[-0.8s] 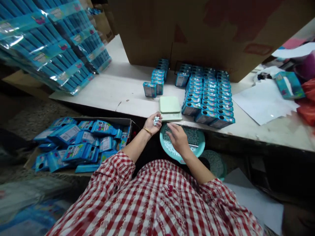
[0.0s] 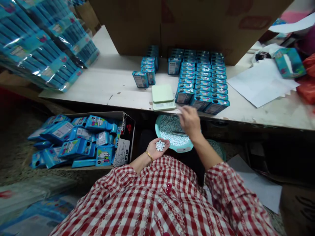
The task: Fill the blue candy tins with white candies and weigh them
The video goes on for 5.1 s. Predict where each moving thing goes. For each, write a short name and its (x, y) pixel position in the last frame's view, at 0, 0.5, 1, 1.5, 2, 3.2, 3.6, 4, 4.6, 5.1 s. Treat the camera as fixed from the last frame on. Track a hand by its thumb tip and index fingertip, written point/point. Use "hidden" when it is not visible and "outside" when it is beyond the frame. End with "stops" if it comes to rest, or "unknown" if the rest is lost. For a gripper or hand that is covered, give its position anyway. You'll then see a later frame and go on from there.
blue candy tin: (184, 96) (180, 95) (162, 85) (157, 88) stops
handful of white candies: (160, 146) (156, 144) (154, 141) (154, 140) (154, 138) (159, 133) (155, 126) (155, 129) (157, 131) (156, 128)
left hand: (160, 139)/(162, 140) (157, 137)/(158, 138) (155, 135)/(156, 135) (154, 133)/(155, 133) (154, 133)/(155, 133) (160, 127)/(161, 125) (156, 121)/(159, 119) (155, 124)/(158, 122) (159, 125)/(162, 123) (157, 122)/(160, 120)
right hand: (177, 116)/(174, 111) (182, 92)/(180, 94) (164, 80)/(163, 84) (170, 78)/(166, 77) (159, 79)/(155, 81) (161, 130)/(157, 130) (157, 86)/(156, 87) (156, 82)/(153, 83) (160, 130)/(156, 131) (156, 82)/(154, 83)

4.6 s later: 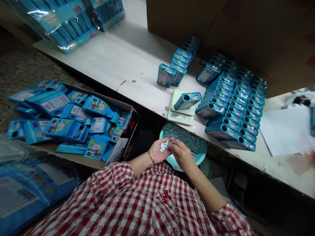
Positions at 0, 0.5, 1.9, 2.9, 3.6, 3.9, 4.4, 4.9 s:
handful of white candies: (164, 146) (164, 143) (167, 146) (163, 144) (167, 143) (166, 142) (161, 129) (155, 139)
left hand: (168, 139)/(173, 139) (168, 137)/(173, 136) (170, 137)/(175, 137) (167, 136)/(173, 135) (170, 134)/(177, 135) (170, 133)/(177, 133) (163, 122)/(169, 121) (157, 133)/(162, 131)
right hand: (170, 149)/(165, 147) (190, 97)/(187, 97) (173, 145)/(170, 144) (172, 141)/(167, 135) (184, 128)/(181, 126) (191, 97)/(188, 96) (193, 119)/(187, 116) (167, 132)/(166, 131)

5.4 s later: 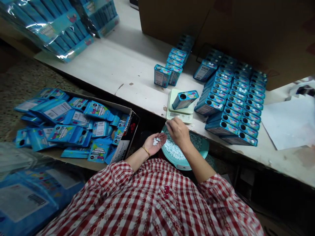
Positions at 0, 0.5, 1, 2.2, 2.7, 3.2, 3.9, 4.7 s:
blue candy tin: (185, 100) (185, 100) (170, 90) (191, 145) (196, 130) (158, 81) stops
blue candy tin: (203, 71) (203, 71) (203, 71) (203, 71) (203, 71) (203, 71) (194, 79) (184, 98)
handful of white candies: (156, 141) (156, 146) (152, 144) (172, 147) (171, 145) (150, 140) (153, 140) (163, 148)
left hand: (159, 134)/(162, 133) (160, 139)/(160, 141) (154, 137)/(155, 138) (175, 138)/(179, 141) (174, 136)/(176, 140) (153, 133)/(154, 135) (157, 132)/(157, 134) (166, 139)/(173, 140)
right hand: (167, 125)/(165, 124) (193, 120)/(194, 111) (172, 91)/(170, 83) (193, 149)/(193, 138) (200, 133)/(201, 122) (159, 79)/(158, 74) (198, 77)/(195, 78) (166, 151)/(161, 146)

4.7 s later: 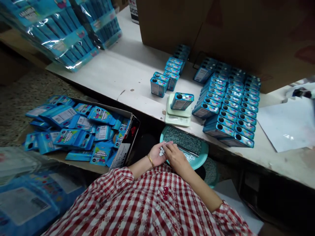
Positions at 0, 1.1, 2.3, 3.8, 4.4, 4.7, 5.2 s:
blue candy tin: (182, 102) (182, 103) (194, 153) (180, 102) stops
handful of white candies: (162, 151) (163, 131) (176, 149) (167, 150) stops
left hand: (165, 142)/(171, 142) (163, 123)/(169, 122) (178, 143)/(180, 144) (171, 145)/(172, 146) (170, 144)/(173, 145) stops
right hand: (165, 154)/(160, 148) (186, 106)/(190, 96) (199, 158)/(199, 150) (169, 152)/(167, 151) (181, 119)/(177, 117) (180, 96)/(176, 96) (180, 133)/(176, 132)

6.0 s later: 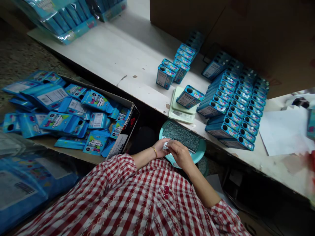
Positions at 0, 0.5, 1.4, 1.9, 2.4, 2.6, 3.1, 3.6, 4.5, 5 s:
blue candy tin: (190, 97) (188, 96) (163, 82) stops
blue candy tin: (212, 68) (212, 68) (212, 69) (212, 67) (211, 67) (210, 68) (188, 96) (191, 97) stops
handful of white candies: (166, 145) (166, 144) (156, 136) (157, 138) (158, 138) (159, 138) (161, 143) (160, 144) (164, 142) (165, 140)
left hand: (170, 140)/(169, 141) (169, 136)/(169, 140) (159, 129)/(158, 132) (160, 132)/(160, 135) (161, 132)/(161, 135) (161, 132)/(162, 135) (164, 136)/(165, 139) (165, 137)/(168, 137) (168, 137)/(170, 138) (168, 136)/(170, 137)
right hand: (169, 148)/(164, 147) (192, 104)/(194, 91) (213, 71)/(214, 71) (218, 66)/(216, 68) (218, 65)/(215, 63) (218, 67)/(216, 62) (194, 92)/(192, 83) (164, 148)/(160, 141) (167, 146)/(163, 143) (169, 143)/(163, 140)

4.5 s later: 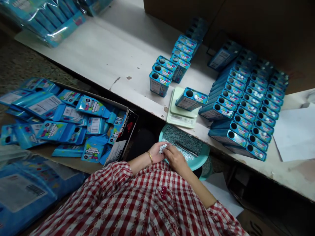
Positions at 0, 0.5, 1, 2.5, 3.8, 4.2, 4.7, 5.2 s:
blue candy tin: (191, 100) (191, 100) (186, 99) (157, 91) stops
blue candy tin: (220, 58) (220, 58) (220, 58) (200, 77) (193, 97) stops
left hand: (167, 143)/(169, 144) (167, 141)/(169, 142) (166, 140)/(166, 143) (162, 138)/(162, 142) (167, 143)/(173, 144) (167, 143)/(173, 142) (170, 142)/(173, 143) (168, 142)/(170, 145)
right hand: (165, 154)/(161, 150) (167, 151)/(162, 147) (193, 104)/(192, 88) (205, 78)/(205, 68) (167, 154)/(162, 148) (168, 151)/(166, 148) (168, 152)/(165, 148) (194, 124)/(210, 110)

